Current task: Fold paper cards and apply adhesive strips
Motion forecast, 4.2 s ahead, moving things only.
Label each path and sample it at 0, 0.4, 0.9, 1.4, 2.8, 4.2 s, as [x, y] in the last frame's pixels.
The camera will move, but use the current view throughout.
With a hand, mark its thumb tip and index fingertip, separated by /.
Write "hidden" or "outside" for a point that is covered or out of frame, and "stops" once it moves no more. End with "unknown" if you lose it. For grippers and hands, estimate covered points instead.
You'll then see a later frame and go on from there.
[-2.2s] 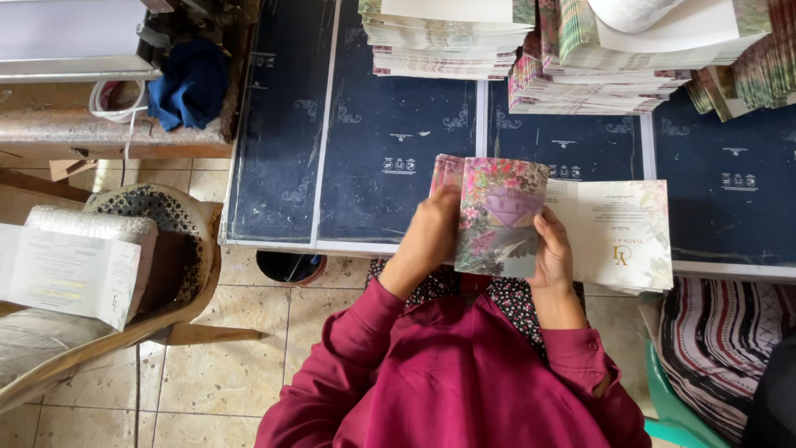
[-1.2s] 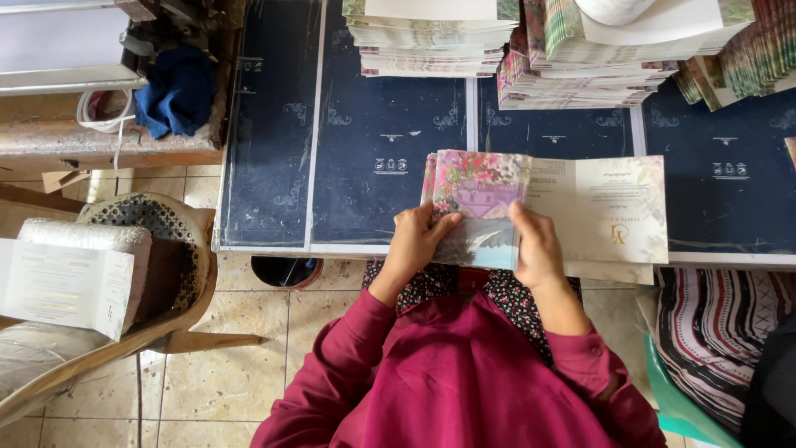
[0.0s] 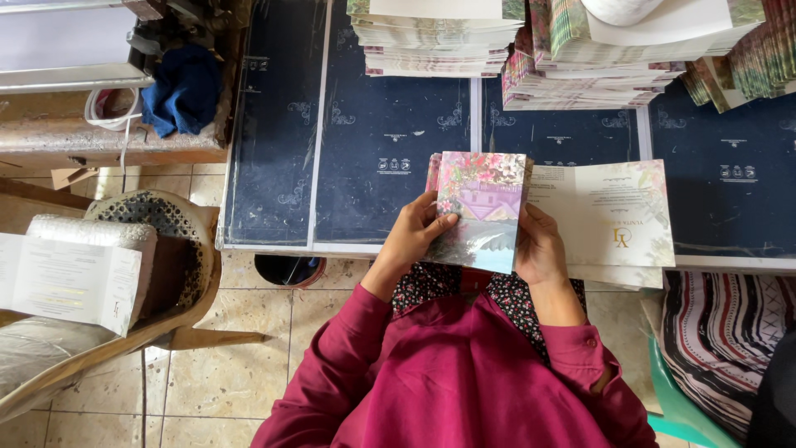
stack of floral invitation cards: [547, 217] [541, 216] [546, 216] [541, 213] [535, 219] [542, 232]
left hand: [465, 223]/[459, 203] [452, 222]/[429, 177] [445, 190]/[456, 192] [446, 204]/[465, 205] [438, 195]/[457, 209] [482, 230]/[465, 211]
right hand: [519, 214]/[512, 216] [582, 215]/[567, 195] [553, 211]/[528, 194] [551, 214]/[532, 195] [556, 218]/[533, 192] [523, 221]/[505, 210]

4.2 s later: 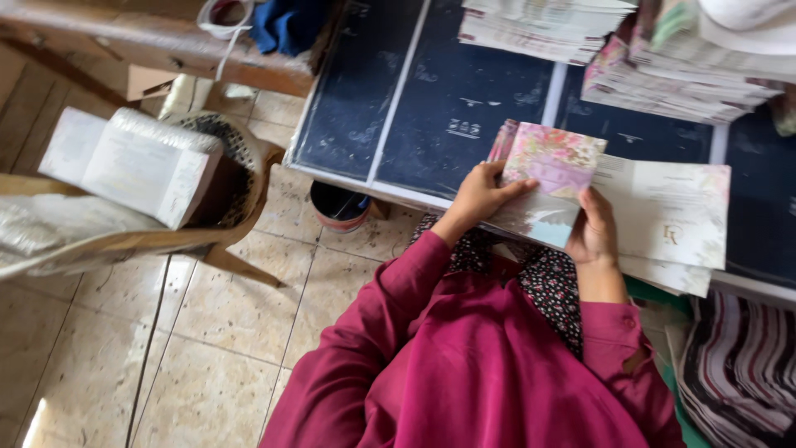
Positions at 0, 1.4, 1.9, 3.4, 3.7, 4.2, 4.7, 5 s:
stack of floral invitation cards: [602, 207] [607, 194] [607, 194] [639, 180] [611, 183] [613, 190] [624, 188] [625, 203]
left hand: [544, 191]/[527, 176] [529, 165]/[534, 175] [518, 186]/[507, 186] [520, 162]/[507, 128] [521, 203]/[503, 127] [522, 200]/[506, 144] [523, 185]/[510, 145] [496, 165]/[491, 167]
right hand: [584, 193]/[567, 182] [595, 197]/[592, 197] [678, 192]/[638, 157] [729, 254]/[783, 244] [678, 245]/[717, 232] [672, 237]/[707, 226] [671, 236]/[707, 224] [680, 250]/[708, 233]

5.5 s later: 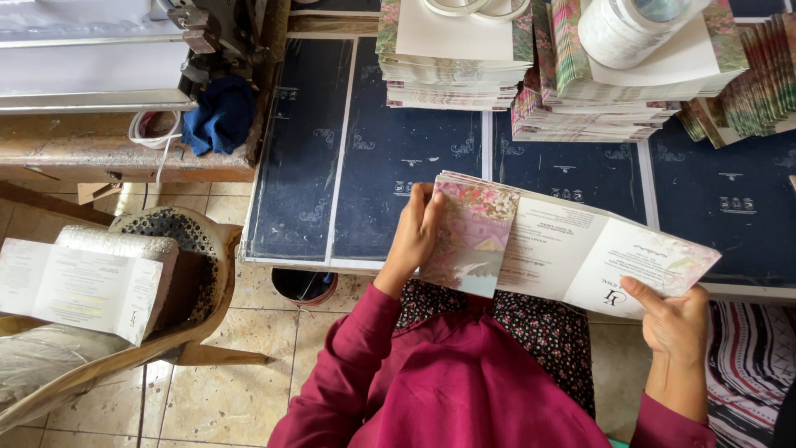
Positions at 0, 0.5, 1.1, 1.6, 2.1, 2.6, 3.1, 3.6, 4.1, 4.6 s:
stack of floral invitation cards: [560, 249] [554, 252] [564, 242] [569, 247] [571, 233] [571, 242] [570, 223] [418, 206] [434, 231] [446, 238]
left hand: [439, 203]/[442, 207] [437, 192]/[433, 203] [472, 260]/[452, 226] [462, 261]/[454, 227] [462, 255]/[441, 243] [446, 231]/[460, 214] [439, 241]/[456, 226] [443, 296]/[431, 288] [472, 297]/[459, 295] [496, 300]/[490, 300]
right hand: [628, 289]/[641, 265] [618, 291]/[633, 268] [610, 275]/[638, 252] [608, 283]/[632, 257] [608, 282]/[633, 252] [612, 282]/[632, 257] [671, 253]/[698, 254] [502, 323]/[479, 288] [497, 280]/[500, 307] [510, 280]/[513, 273]

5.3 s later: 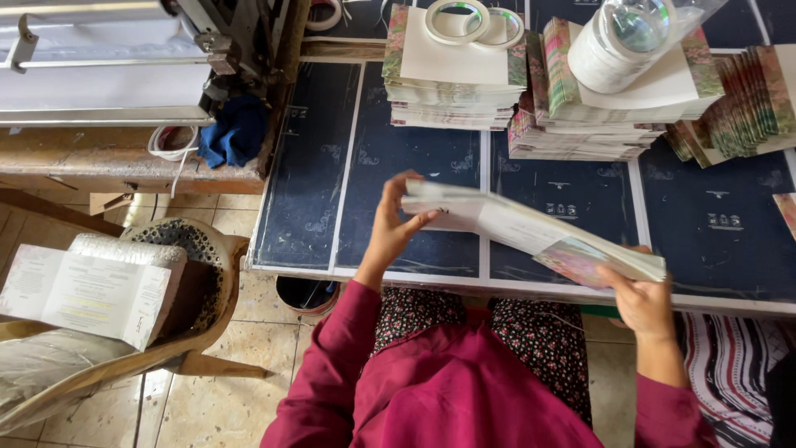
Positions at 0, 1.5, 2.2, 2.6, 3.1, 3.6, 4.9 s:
stack of floral invitation cards: [529, 230] [518, 250] [510, 245] [504, 240] [541, 246] [545, 241] [551, 242]
left hand: [437, 221]/[418, 186] [433, 256]/[429, 241] [425, 250]/[419, 244] [424, 253]/[420, 247] [483, 270]/[488, 229] [506, 267]/[525, 231] [493, 241]/[484, 212]
right hand: [602, 275]/[617, 254] [588, 270]/[591, 281] [595, 269]/[593, 272] [593, 269]/[598, 285] [588, 271]/[618, 286] [571, 258]/[582, 264] [546, 236]/[544, 233]

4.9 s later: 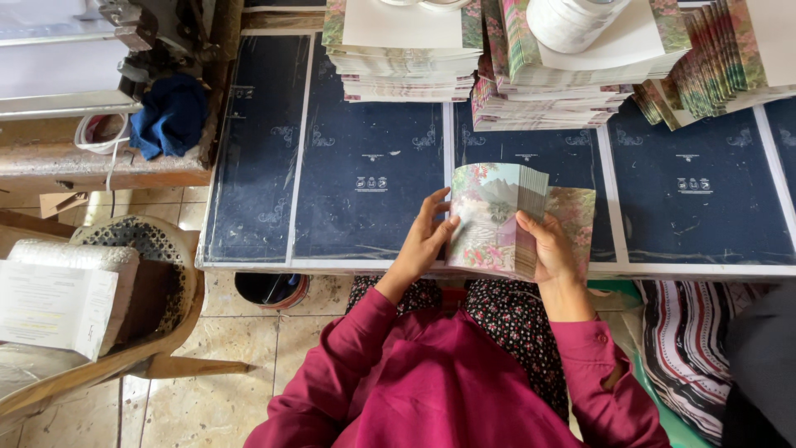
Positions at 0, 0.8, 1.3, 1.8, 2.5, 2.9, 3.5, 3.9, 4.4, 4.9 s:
left hand: [457, 225]/[448, 194] [467, 246]/[477, 217] [454, 209]/[472, 212] [465, 219]/[483, 211] [454, 202]/[466, 216] [464, 224]/[479, 199] [457, 228]/[480, 215] [482, 236]/[466, 204] [460, 218]/[464, 195] [463, 213]/[468, 207]
right hand: [512, 216]/[511, 212] [587, 226]/[567, 200] [558, 220]/[544, 198] [573, 217]/[553, 198] [571, 219]/[554, 199] [583, 220]/[559, 194] [589, 217]/[563, 198] [606, 214]/[586, 185] [598, 216]/[569, 175] [593, 215]/[566, 195]

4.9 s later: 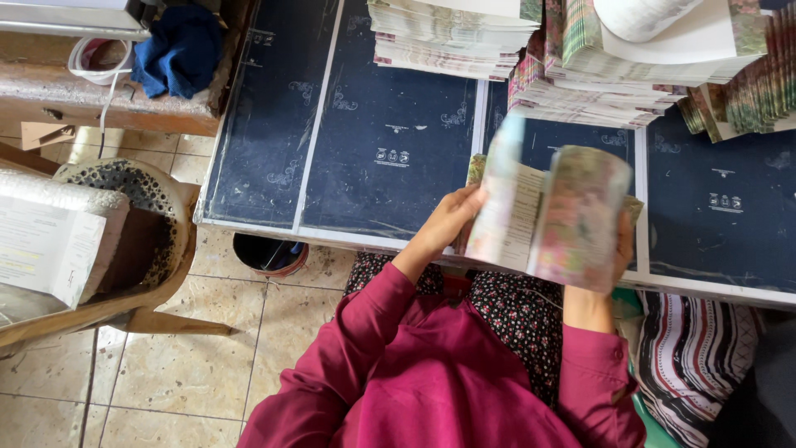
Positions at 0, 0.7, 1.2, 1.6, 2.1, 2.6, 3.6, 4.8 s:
stack of floral invitation cards: [550, 219] [568, 221] [550, 219] [547, 213] [541, 212] [544, 214] [560, 220] [525, 208]
left hand: [495, 201]/[495, 195] [513, 229]/[500, 181] [500, 196]/[504, 198] [490, 214]/[481, 199] [488, 188]/[497, 197] [489, 208]/[509, 186] [508, 222]/[490, 194] [463, 211]/[450, 177]
right hand: [628, 220]/[602, 195] [649, 224]/[629, 199] [632, 223]/[618, 202] [640, 216]/[623, 189] [594, 206]/[576, 184] [605, 214]/[579, 189] [642, 185]/[620, 163] [597, 202]/[575, 190]

